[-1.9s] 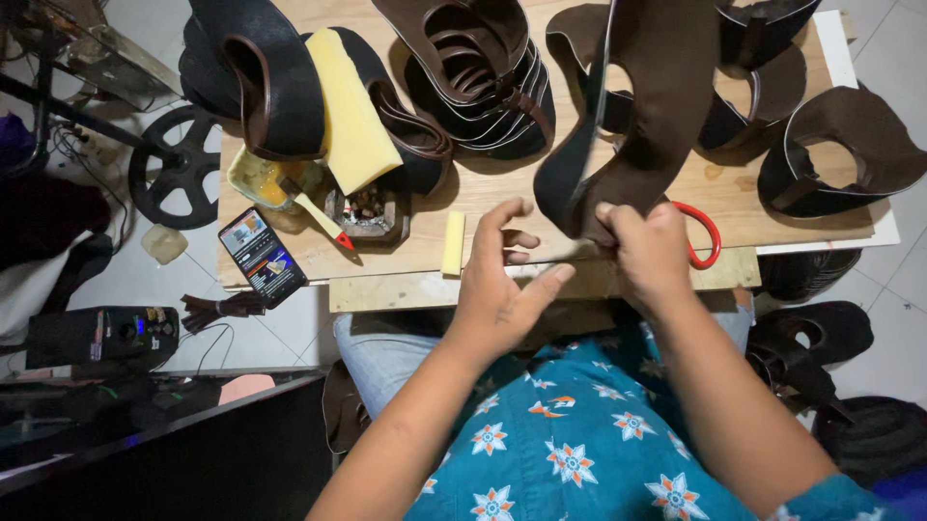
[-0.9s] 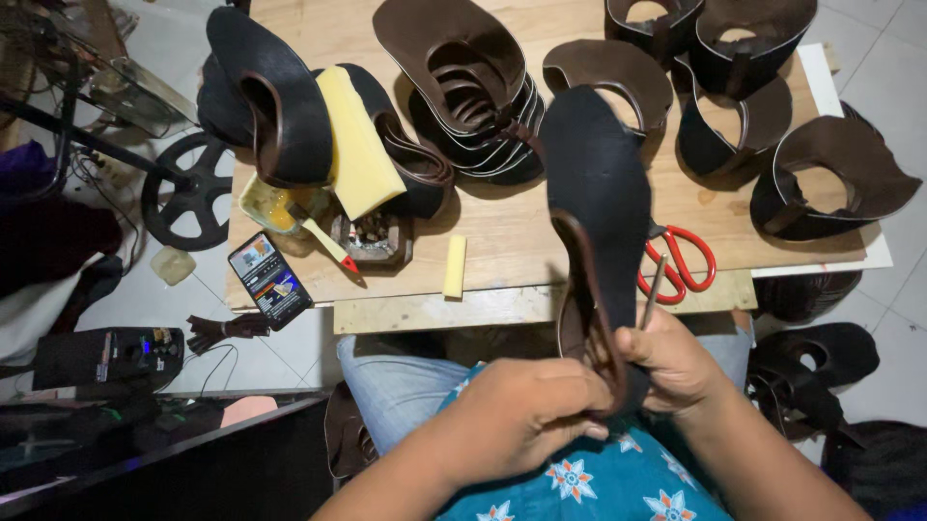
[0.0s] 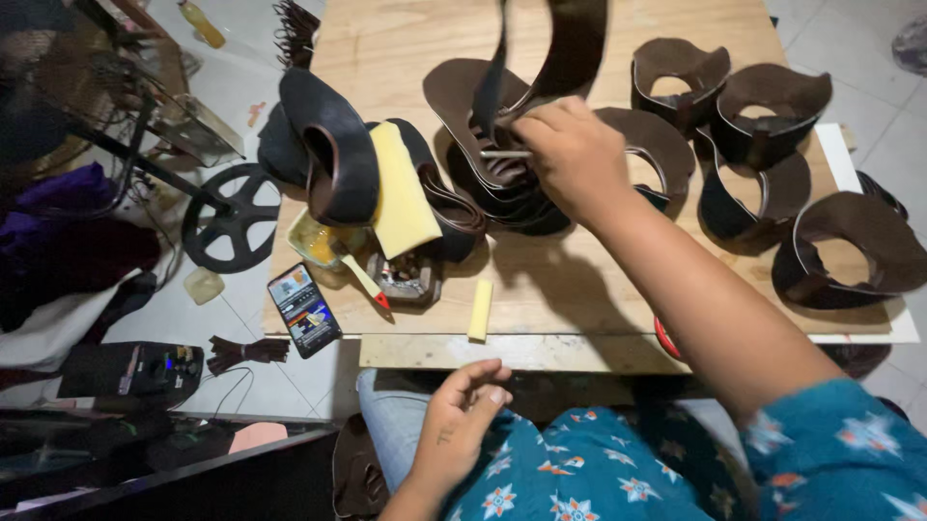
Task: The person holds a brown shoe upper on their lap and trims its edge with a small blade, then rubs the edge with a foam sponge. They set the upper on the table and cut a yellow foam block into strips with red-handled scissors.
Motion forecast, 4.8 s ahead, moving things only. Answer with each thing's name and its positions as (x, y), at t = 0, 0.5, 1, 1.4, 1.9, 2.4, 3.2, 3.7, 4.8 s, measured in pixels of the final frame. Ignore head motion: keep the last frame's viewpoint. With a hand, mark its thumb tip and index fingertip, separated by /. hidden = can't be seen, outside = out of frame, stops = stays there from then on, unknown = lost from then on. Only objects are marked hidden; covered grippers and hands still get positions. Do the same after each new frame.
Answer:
black shoe upper with brown lining: (547, 58) (502, 103) stops
black shoe upper with brown lining: (678, 84) (678, 84) (678, 84) (678, 84) (680, 70) (684, 51) (534, 255) (495, 219) (541, 362)
red-handled scissors: (665, 330) (665, 330) (665, 330) (665, 330) (665, 330) (665, 330) (678, 299) (683, 293) (617, 454)
thin metal rod tool: (507, 153) (566, 276) (606, 280) (613, 294) stops
small yellow foam strip: (479, 310) (474, 310) (505, 317) (541, 315) stops
left hand: (497, 395)/(498, 366) (475, 346)/(464, 324) (501, 346)/(493, 314) (520, 344)/(507, 314) (501, 309)/(492, 313) (503, 311)/(491, 311) (547, 337)/(526, 293) (528, 322)/(491, 281) (458, 283)/(491, 246)
right hand: (539, 146)/(524, 134) (567, 290)/(574, 261) (604, 280)/(609, 263) (662, 201)/(677, 179) (673, 122)/(683, 94) (679, 81)/(684, 69) (664, 332)/(687, 300) (687, 328)/(686, 315) (591, 458)/(571, 428)

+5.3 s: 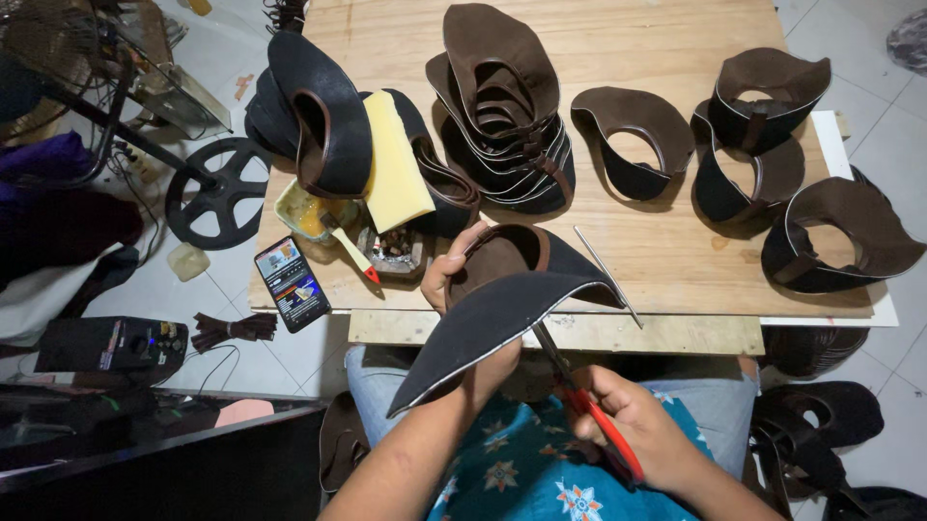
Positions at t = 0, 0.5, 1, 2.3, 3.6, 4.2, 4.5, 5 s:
black shoe upper with brown lining: (507, 307) (501, 299) (393, 214) (466, 362) (487, 375) (484, 379) (451, 365) (440, 358)
red-handled scissors: (579, 398) (577, 393) (644, 308) (673, 275) stops
small yellow foam strip: (533, 289) (533, 289) (533, 289) (533, 289) (533, 289) (533, 289) (524, 306) (501, 311)
left hand: (532, 286)/(463, 263) (528, 282)/(465, 258) (472, 296)/(426, 274) (544, 345)/(515, 333) (535, 344)/(524, 344) (500, 340)/(511, 337) (507, 358)/(490, 330) (492, 354)/(464, 320)
right hand: (574, 423)/(556, 395) (569, 423)/(564, 398) (646, 339)/(669, 312) (527, 331)/(539, 324) (534, 311)/(536, 281) (538, 313)/(541, 274) (542, 301)/(525, 279) (509, 353)/(507, 324)

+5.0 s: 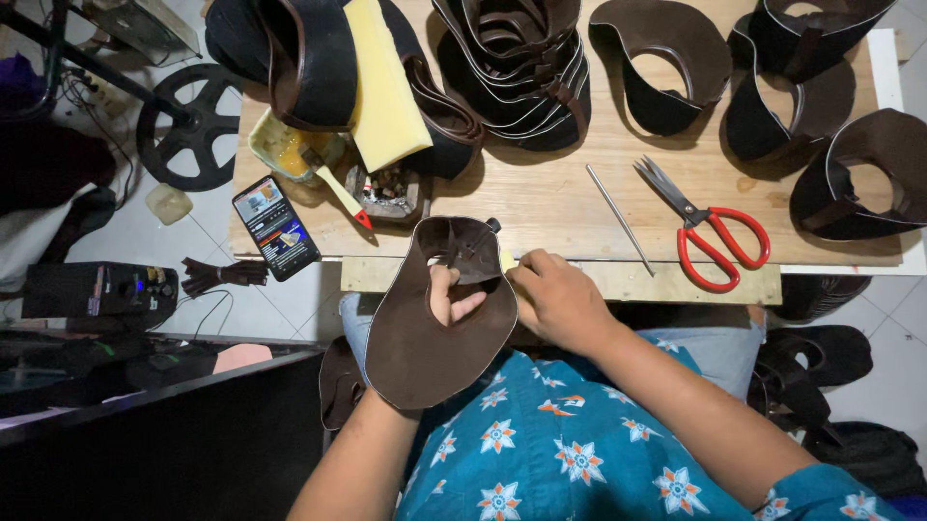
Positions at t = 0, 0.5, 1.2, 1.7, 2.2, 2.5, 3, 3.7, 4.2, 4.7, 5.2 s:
black shoe upper with brown lining: (442, 314) (469, 318) (489, 316) (469, 306) (470, 276) (455, 286) (468, 311) (468, 323) (462, 312) (441, 295) (449, 302)
small yellow foam strip: (508, 262) (536, 249) (517, 268) (516, 268) (512, 275) (510, 272) (511, 289) (504, 284) (500, 269) stops
left hand: (498, 308)/(467, 271) (518, 311)/(509, 278) (513, 261)/(494, 269) (534, 292)/(525, 250) (499, 252)/(511, 241) (494, 262)/(495, 250) (522, 307)/(520, 287) (510, 297)/(512, 271) (501, 281)/(501, 264) (485, 271)/(478, 269) (495, 276)/(482, 277)
right hand: (514, 305)/(513, 274) (543, 261)/(548, 250) (520, 277)/(526, 265) (513, 264)/(524, 255) (505, 252)/(518, 243) (501, 250)/(517, 243) (519, 282)/(525, 270) (509, 284)/(513, 273) (504, 266)/(503, 243) (499, 270)/(488, 251) (492, 256)/(497, 248)

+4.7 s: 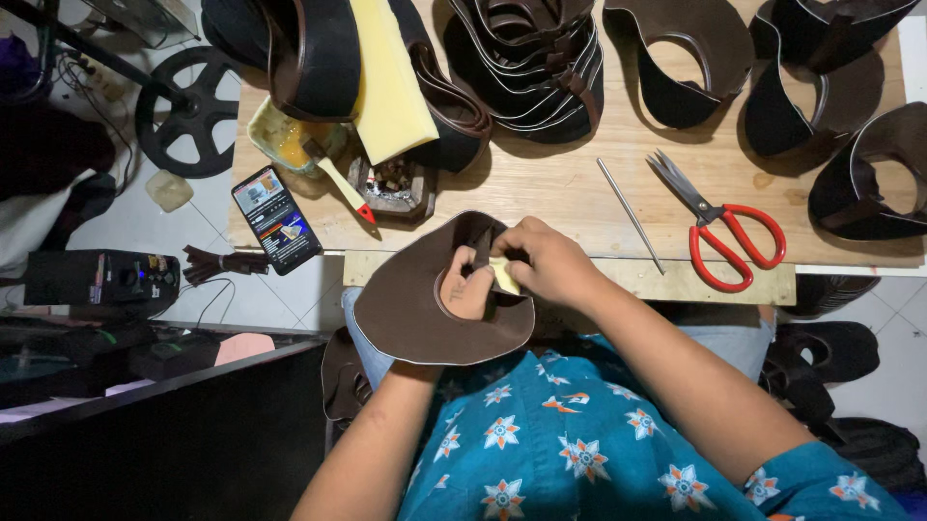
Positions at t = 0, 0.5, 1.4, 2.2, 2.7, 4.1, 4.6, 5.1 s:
black shoe upper with brown lining: (446, 292) (455, 301) (493, 242) (521, 338) (501, 302) (498, 278) (507, 351) (406, 347)
small yellow foam strip: (504, 275) (511, 277) hidden hidden hidden hidden hidden (499, 302)
left hand: (492, 268)/(484, 267) (502, 274)/(489, 275) (494, 271)/(496, 266) (520, 294)/(532, 286) (537, 311)/(545, 282) (541, 322)/(550, 317) (505, 278)/(511, 274) (484, 274)/(502, 266)
right hand: (506, 268)/(495, 248) (500, 253)/(505, 245) (517, 253)/(530, 226) (533, 295)/(539, 264) (539, 295)/(544, 289) (544, 294)/(546, 270) (538, 306)/(552, 294) (614, 231)/(629, 198)

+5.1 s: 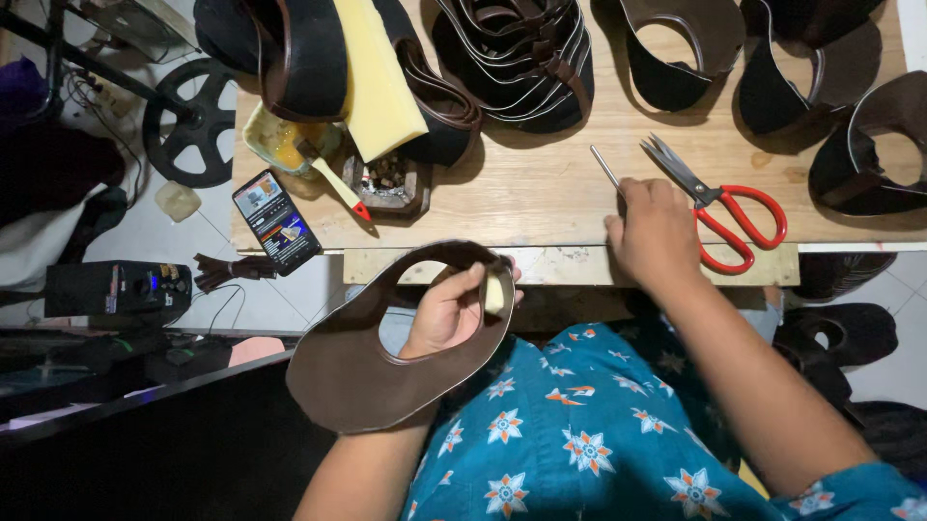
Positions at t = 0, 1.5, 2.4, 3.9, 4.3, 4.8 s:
black shoe upper with brown lining: (403, 340) (414, 354) (418, 363) (426, 360) (441, 355) (481, 357)
thin metal rod tool: (616, 185) (585, 250) (580, 371) (575, 329) (621, 302) (556, 278)
left hand: (478, 265)/(496, 257) (462, 263)/(474, 248) (467, 266)/(480, 262) (490, 276)/(502, 267) (496, 270)/(509, 265) (499, 278)/(514, 267)
right hand: (608, 217)/(622, 183) (597, 277)/(590, 239) (564, 387)/(558, 357) (564, 337)/(562, 318) (601, 301)/(586, 289) (530, 294)/(553, 285)

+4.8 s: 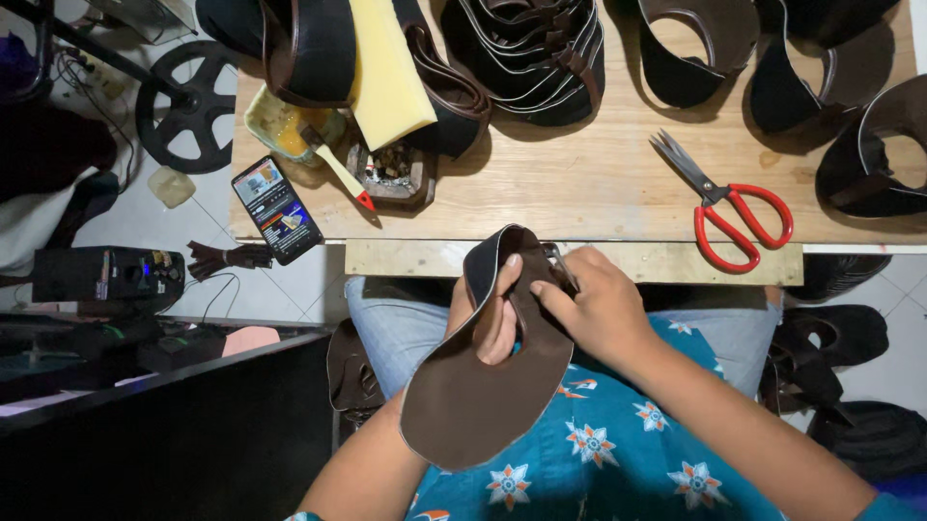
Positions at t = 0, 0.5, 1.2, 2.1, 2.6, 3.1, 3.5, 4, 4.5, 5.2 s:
black shoe upper with brown lining: (488, 350) (493, 352) (506, 318) (496, 287) (480, 272) (493, 289) (495, 296) (500, 298) (496, 303) (444, 281)
thin metal rod tool: (565, 272) (575, 263) (582, 257) (585, 266) (599, 263) (609, 263) (602, 262) (583, 262) (597, 259) (666, 269)
left hand: (509, 271)/(524, 260) (523, 260)/(530, 258) (538, 284)/(555, 289) (536, 275)/(542, 259) (536, 275)/(542, 261) (544, 289)/(535, 282) (552, 287)/(548, 289) (545, 284)/(545, 292) (539, 282)/(549, 268) (517, 273)/(537, 269)
right hand: (538, 288)/(561, 280) (536, 285)/(547, 265) (551, 282)/(544, 268) (556, 280)/(561, 279) (558, 280)/(563, 266) (569, 275)/(568, 268) (563, 281)/(565, 267) (567, 274)/(576, 260) (567, 270)/(567, 260) (672, 269)/(651, 257)

